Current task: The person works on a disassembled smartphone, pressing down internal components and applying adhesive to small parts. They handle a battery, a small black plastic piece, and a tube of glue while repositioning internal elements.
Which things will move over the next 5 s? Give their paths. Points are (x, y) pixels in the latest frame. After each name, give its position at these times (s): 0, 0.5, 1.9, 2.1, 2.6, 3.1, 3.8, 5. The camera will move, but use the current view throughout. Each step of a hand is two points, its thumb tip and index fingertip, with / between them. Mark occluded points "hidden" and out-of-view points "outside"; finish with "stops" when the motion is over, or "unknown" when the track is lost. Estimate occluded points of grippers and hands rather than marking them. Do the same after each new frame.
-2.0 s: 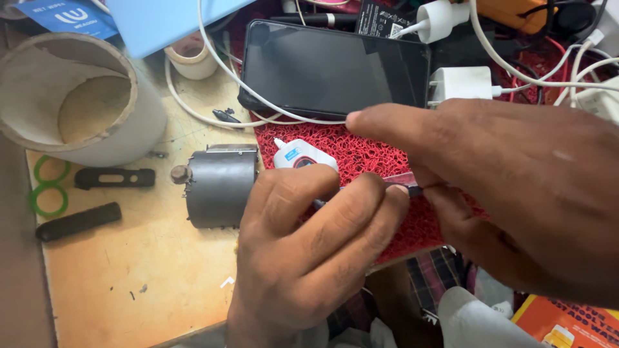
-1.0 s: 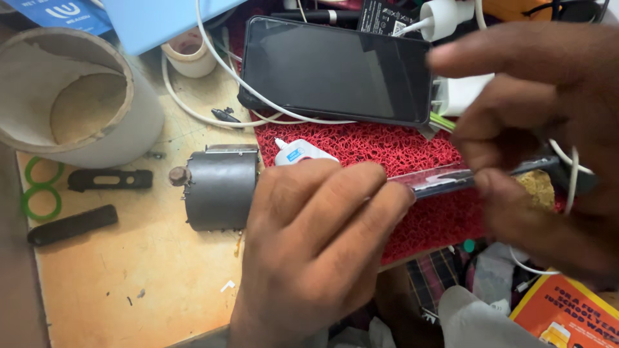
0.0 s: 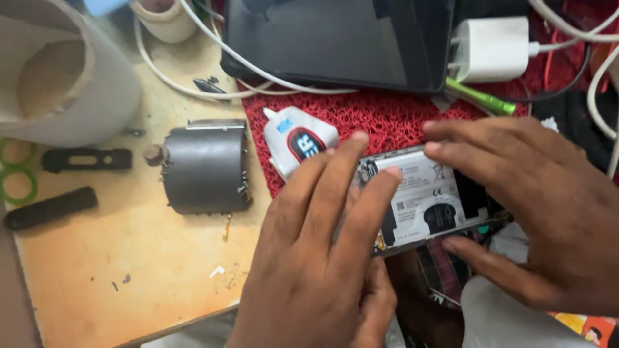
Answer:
disassembled smartphone: (411, 201) (408, 205) (404, 209) (404, 209) (396, 207) (402, 198) (396, 192) (395, 206)
left hand: (370, 269)/(388, 177) (377, 265)/(374, 173) (404, 269)/(361, 176) (405, 268)/(363, 176) (400, 269)/(352, 175) (396, 268)/(357, 185) (394, 263)/(352, 186) (385, 279)/(352, 195)
right hand: (446, 248)/(430, 149) (453, 241)/(430, 144) (444, 285)/(432, 248) (433, 280)/(431, 244) (459, 256)/(458, 229) (436, 243)/(452, 221) (431, 253)/(441, 244) (448, 262)/(461, 258)

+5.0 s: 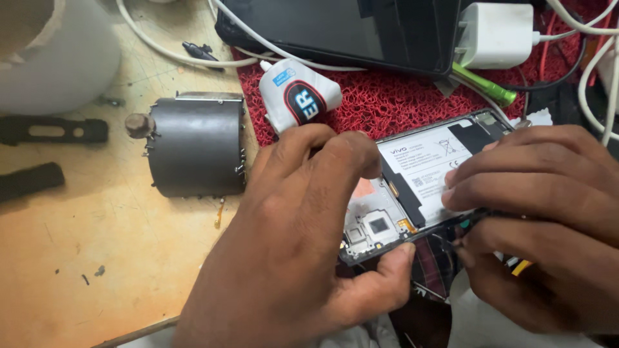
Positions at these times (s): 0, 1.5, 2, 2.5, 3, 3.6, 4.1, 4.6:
disassembled smartphone: (418, 182) (428, 166) (428, 166) (428, 166) (428, 166) (439, 161) (439, 156) (442, 153)
small black plastic piece: hidden (508, 263) (505, 257) (558, 207) (452, 209) (463, 191) (451, 193) (448, 182)
left hand: (402, 262)/(372, 169) (507, 275)/(490, 246) (507, 259)/(499, 238) (405, 265)/(413, 177) (384, 243)/(376, 127) (429, 249)/(356, 86) (433, 246)/(356, 88) (436, 233)/(358, 83)
right hand: (455, 246)/(474, 240) (506, 255)/(493, 243) (504, 249)/(493, 234) (541, 214)/(561, 197) (472, 219)/(471, 192) (477, 203)/(487, 178) (471, 199)/(509, 189) (480, 222)/(469, 195)

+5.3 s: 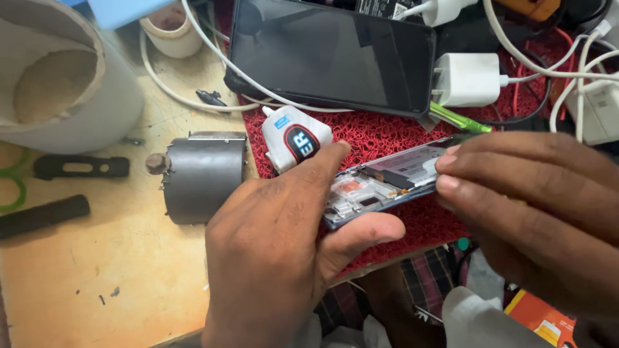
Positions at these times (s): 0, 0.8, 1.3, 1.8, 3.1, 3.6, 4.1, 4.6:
left hand: (402, 228)/(333, 150) (403, 224)/(335, 153) (400, 217)/(335, 151) (402, 216)/(334, 151) (402, 216)/(333, 151) (398, 218)/(332, 154) stops
right hand: (444, 205)/(447, 181) (438, 200)/(439, 180) (433, 197)/(433, 177) (445, 194)/(448, 171) (449, 201)/(435, 184) (454, 193)/(460, 168) (447, 199)/(439, 183) (436, 202)/(433, 173)

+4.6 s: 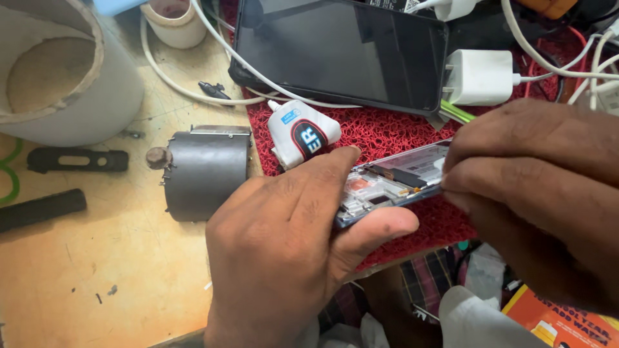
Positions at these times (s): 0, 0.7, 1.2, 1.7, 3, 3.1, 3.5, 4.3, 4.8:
disassembled smartphone: (416, 177) (415, 173) (410, 175) (414, 175) (410, 173) (411, 174) (405, 172) (404, 172) (400, 170)
left hand: (416, 218)/(345, 153) (416, 214)/(348, 152) (410, 215)/(341, 145) (412, 216)/(339, 147) (410, 215)/(338, 149) (409, 215)/(337, 149) (404, 214)/(337, 151) (408, 213)/(337, 147) (405, 209)/(333, 145)
right hand: (450, 200)/(450, 171) (451, 212)/(444, 177) (448, 193)/(454, 169) (452, 193)/(460, 180) (429, 197)/(444, 179) (430, 197)/(443, 179) (439, 198)/(435, 173) (426, 216)/(418, 184) (418, 209)/(411, 172)

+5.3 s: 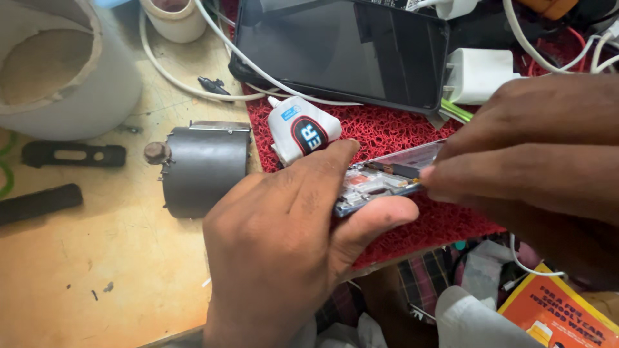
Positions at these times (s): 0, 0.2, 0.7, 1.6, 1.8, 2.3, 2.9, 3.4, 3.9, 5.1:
disassembled smartphone: (414, 168) (419, 170) (416, 171) (412, 171) (416, 171) (416, 171) (416, 173) (418, 171) (420, 172) (431, 168)
white glue tube: (303, 130) (303, 130) (303, 130) (303, 130) (303, 130) (303, 130) (303, 130) (303, 130) (307, 126) (302, 144)
left hand: (415, 209)/(340, 146) (416, 215)/(344, 149) (414, 214)/(343, 150) (411, 215)/(341, 152) (411, 213)/(341, 150) (412, 210)/(340, 146) (413, 211)/(341, 145) (418, 210)/(345, 147) (426, 195)/(361, 148) (416, 228)/(431, 174)
right hand: (457, 212)/(429, 178) (467, 198)/(457, 168) (472, 203)/(442, 185) (453, 227)/(429, 187) (467, 218)/(441, 183) (466, 192)/(461, 171) (448, 191)/(449, 166) (445, 182)/(455, 168) (447, 192)/(447, 165) (452, 190)/(454, 152)

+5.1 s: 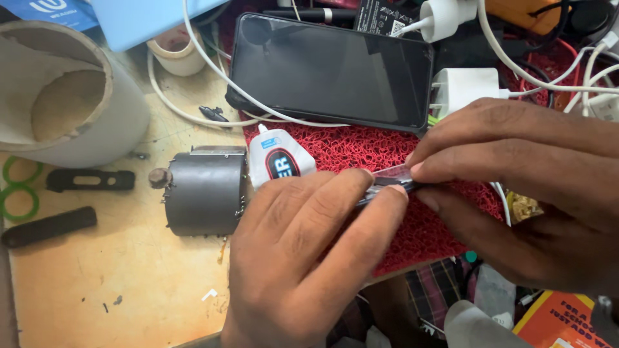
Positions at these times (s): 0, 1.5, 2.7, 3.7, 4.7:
disassembled smartphone: (399, 179) (383, 174) (399, 174) (385, 178) (381, 182)
white glue tube: (280, 160) (267, 157) stops
left hand: (386, 234)/(391, 184) (385, 205)/(366, 174) (372, 226)/(375, 172) (379, 199)/(365, 173) (377, 205)/(335, 149)
right hand: (425, 198)/(420, 163) (407, 191)/(406, 160) (435, 189)/(424, 158) (405, 202)/(395, 176) (425, 211)/(401, 176)

